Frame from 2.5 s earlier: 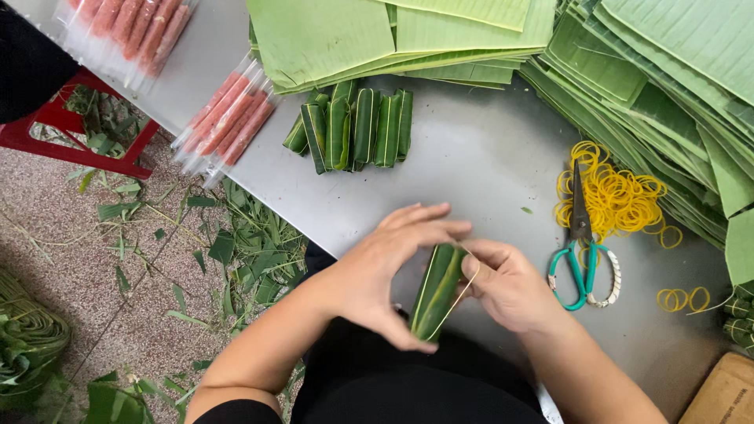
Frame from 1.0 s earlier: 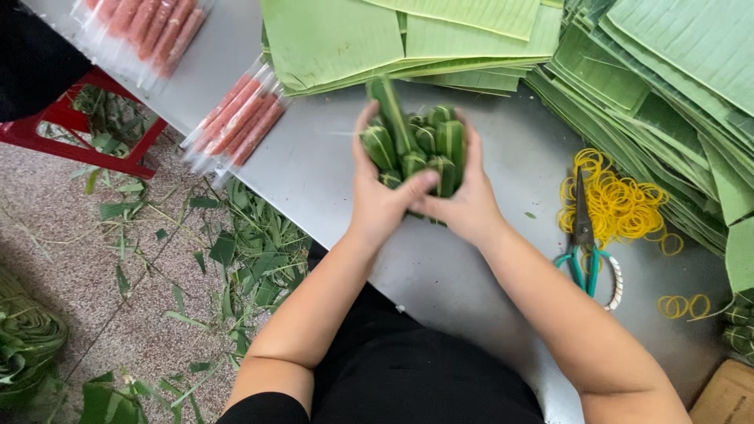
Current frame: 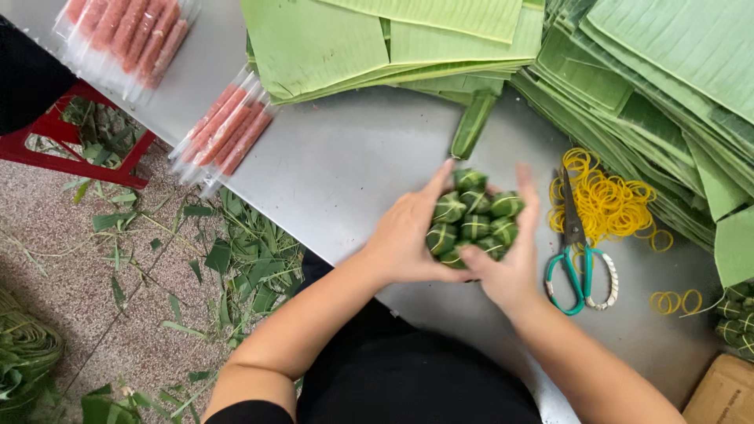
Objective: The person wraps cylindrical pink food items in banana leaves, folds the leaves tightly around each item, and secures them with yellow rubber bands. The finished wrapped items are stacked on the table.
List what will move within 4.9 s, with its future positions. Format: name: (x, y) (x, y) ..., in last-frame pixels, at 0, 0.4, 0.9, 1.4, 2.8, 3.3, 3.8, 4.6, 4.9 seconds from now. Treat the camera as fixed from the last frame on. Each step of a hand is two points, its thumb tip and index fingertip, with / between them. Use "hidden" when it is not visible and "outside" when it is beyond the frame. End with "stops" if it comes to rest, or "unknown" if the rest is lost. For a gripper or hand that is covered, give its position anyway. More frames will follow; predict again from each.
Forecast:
bunch of leaf-wrapped rolls: (474, 220) (528, 165) (450, 222) (438, 239) (326, 281) (336, 289) (339, 292) (344, 280) (341, 284)
left hand: (469, 271)/(448, 161) (546, 166)/(511, 105) (452, 290)/(411, 161) (444, 298)/(416, 185) (353, 305)/(282, 257) (349, 302)/(290, 268) (354, 299)/(289, 269) (355, 302)/(299, 258) (354, 305)/(296, 259)
right hand: (460, 249)/(524, 163) (571, 127)/(557, 102) (435, 288)/(495, 169) (438, 284)/(451, 191) (368, 159)/(409, 110) (281, 177)/(286, 175) (256, 263)/(259, 269) (621, 209)/(627, 209) (616, 216)/(627, 214)

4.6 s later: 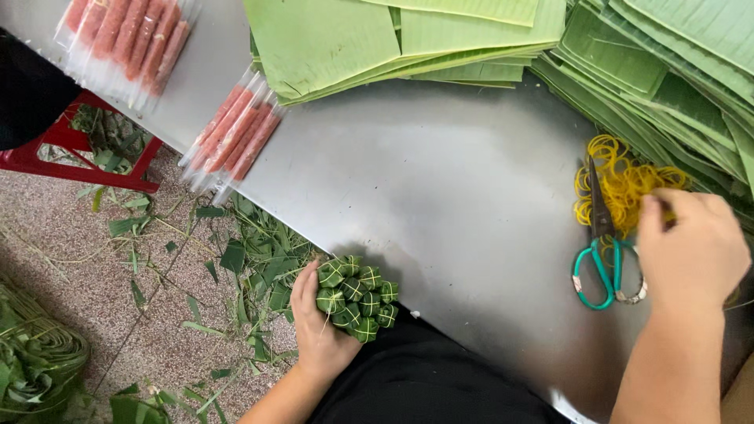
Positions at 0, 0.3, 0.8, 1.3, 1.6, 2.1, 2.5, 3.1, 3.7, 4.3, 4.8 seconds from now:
bunch of leaf-wrapped rolls: (357, 297) (353, 302) (355, 297) (353, 304) (352, 295) (353, 307) (355, 280) (347, 298) (429, 237) (443, 239) hidden
yellow rubber band: hidden hidden hidden hidden hidden (317, 259) (301, 313) (322, 257) hidden hidden hidden
left hand: (369, 312)/(310, 274) (369, 316)/(308, 276) (371, 316)/(310, 273) (369, 324)/(306, 273) (367, 325)/(307, 268) (370, 325)/(304, 268) (364, 325)/(311, 263) (379, 317)/(304, 280) (451, 304)/(368, 211) (435, 269)/(447, 195) (451, 247)/(453, 196)
right hand: (651, 209)/(658, 208) (646, 216)/(658, 214) (636, 213)/(649, 212) (673, 209)/(678, 209) (652, 220)/(662, 219) (337, 261)/(336, 251) (335, 354)/(336, 343) (342, 251)/(336, 244) (464, 219)/(441, 202) (430, 272)/(441, 209) (685, 185)/(747, 144)

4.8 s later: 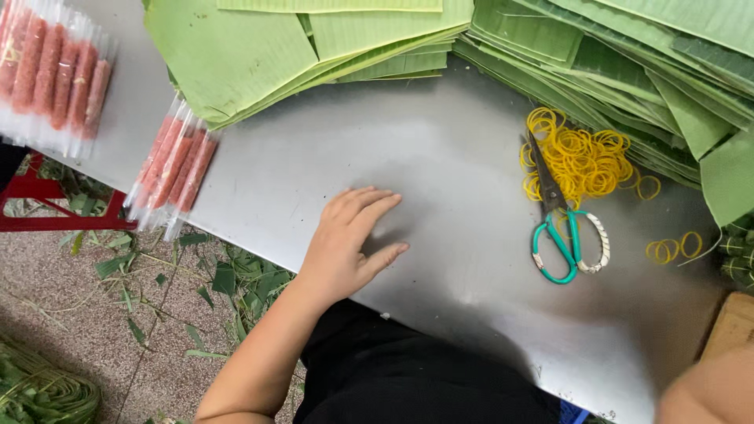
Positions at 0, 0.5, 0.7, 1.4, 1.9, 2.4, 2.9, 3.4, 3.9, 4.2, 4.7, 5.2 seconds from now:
large banana leaf sheet: (683, 18) (683, 18) (683, 18) (597, 12) (625, 23) (668, 39) (563, 84) (651, 64) (426, 114) (426, 116) (534, 97) (370, 165)
narrow banana leaf strip: hidden hidden hidden hidden hidden hidden (376, 95) (201, 30) (268, 22) stops
wide banana leaf wrapper strip: hidden hidden hidden hidden hidden hidden hidden hidden hidden hidden (259, 142) (294, 156)
left hand: (404, 249)/(396, 198) (405, 252)/(404, 209) (408, 260)/(409, 219) (391, 184)/(411, 173) (407, 207)/(424, 193) (406, 207)/(421, 193) (374, 108)/(396, 96) (222, 17)/outside (342, 150)/(358, 138) (351, 168)/(364, 155) (269, 144)/(268, 126) (343, 175)/(351, 156)
right hand: (625, 154)/(679, 104) (644, 77)/(675, 37) (629, 38)/(650, 4) (620, 73)/(614, 71) (505, 64)/(536, 8) (567, 8)/(563, 2) (428, 239)/(440, 234) (644, 125)/(606, 140) (437, 200)/(426, 186) (463, 185)/(441, 184) (523, 220)/(500, 242) (471, 189)/(452, 188)

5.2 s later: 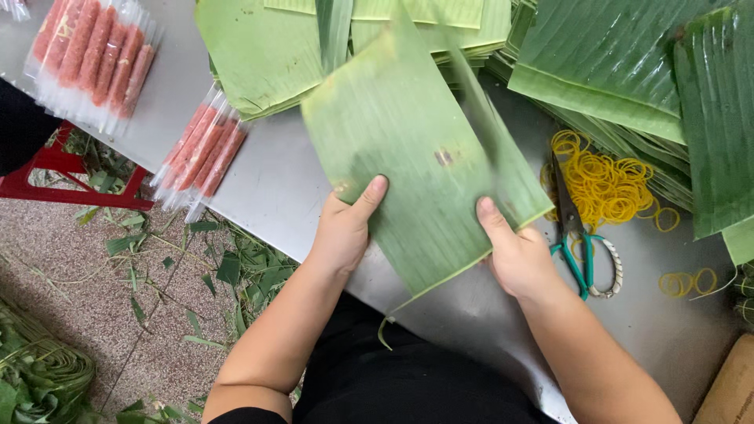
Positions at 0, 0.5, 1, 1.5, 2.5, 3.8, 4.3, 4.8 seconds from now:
large banana leaf sheet: (406, 165) (319, 161) (414, 187) (318, 134) (95, 239) (462, 236) (425, 306) (456, 224)
wide banana leaf wrapper strip: (358, 137) (404, 141) (450, 145) stops
left hand: (372, 175)/(380, 158) (325, 192)/(317, 164) (376, 208)/(375, 199) (284, 194)/(317, 162) outside/(4, 200) (423, 224)/(445, 229) (443, 280)/(448, 272) (354, 218)/(351, 195)
right hand: (495, 199)/(475, 197) (710, 269)/(690, 276) (448, 221)/(425, 225) (422, 247)/(389, 196) (364, 313)/(364, 306) (468, 240)/(466, 196) (433, 257)/(455, 248) (467, 253)/(459, 229)

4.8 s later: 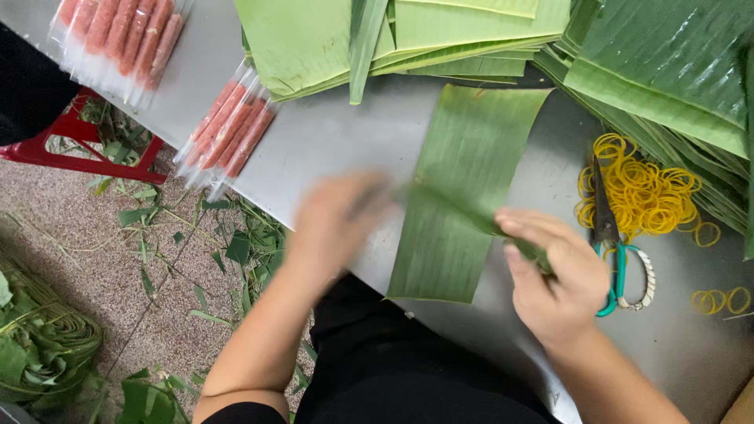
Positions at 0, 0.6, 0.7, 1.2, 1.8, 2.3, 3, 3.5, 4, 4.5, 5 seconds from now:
large banana leaf sheet: (483, 221) (451, 208) (450, 210) (459, 214) (464, 208) (454, 206) (458, 211) (459, 191) (446, 210) hidden hidden
wide banana leaf wrapper strip: (457, 192) (457, 192) (457, 192) (457, 192) (457, 192) (457, 192) (457, 192) (457, 192) (457, 192) (480, 173) (468, 176)
pink sausage in plastic sleeve: hidden (329, 154) (380, 202) (445, 252) (449, 245) (429, 232) hidden hidden hidden hidden hidden
left hand: (375, 209)/(375, 185) (329, 178)/(323, 169) (382, 214)/(383, 191) (415, 240)/(412, 248) (435, 261)/(442, 240) (419, 290)/(403, 280) (442, 245)/(448, 231) (445, 221)/(446, 204) (419, 303)/(434, 276) (432, 257)/(440, 237) (440, 280)/(450, 259)
right hand: (493, 252)/(487, 227) (422, 272)/(424, 230) (439, 263)/(434, 228) (480, 261)/(489, 275) (463, 267)/(464, 241) (462, 255)/(463, 229) (461, 255)/(463, 229) (464, 225)/(467, 202) (464, 240)/(459, 213) (463, 267)/(468, 243) (456, 279)/(458, 251)

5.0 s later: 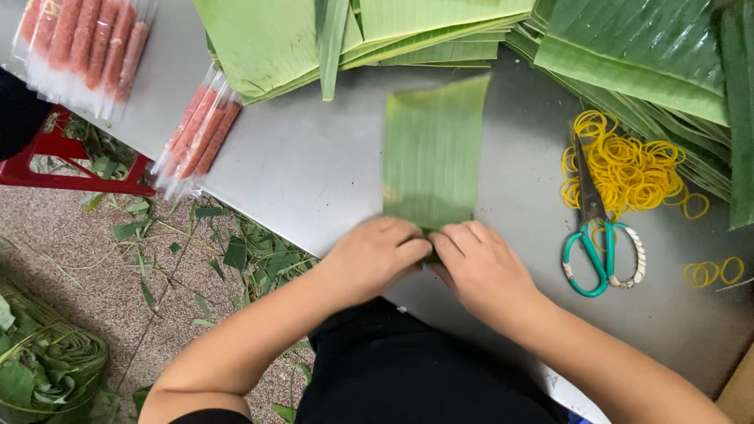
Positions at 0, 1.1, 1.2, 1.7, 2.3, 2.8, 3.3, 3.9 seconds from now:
wide banana leaf wrapper strip: (432, 165) (428, 160) (429, 154) (430, 159) (423, 229) (437, 238) (432, 239) hidden
left hand: (419, 271)/(426, 250) (418, 219)/(419, 192) (421, 204)/(421, 177) (419, 193)/(415, 158) (429, 249)/(436, 206) (440, 267)/(434, 191) (439, 287)/(436, 205) (423, 286)/(453, 294)
right hand: (436, 269)/(436, 241) (440, 221)/(439, 191) (441, 211)/(437, 183) (446, 205)/(441, 170) (444, 231)/(434, 196) (439, 290)/(437, 232) (436, 285)/(434, 231) (428, 293)/(427, 271)

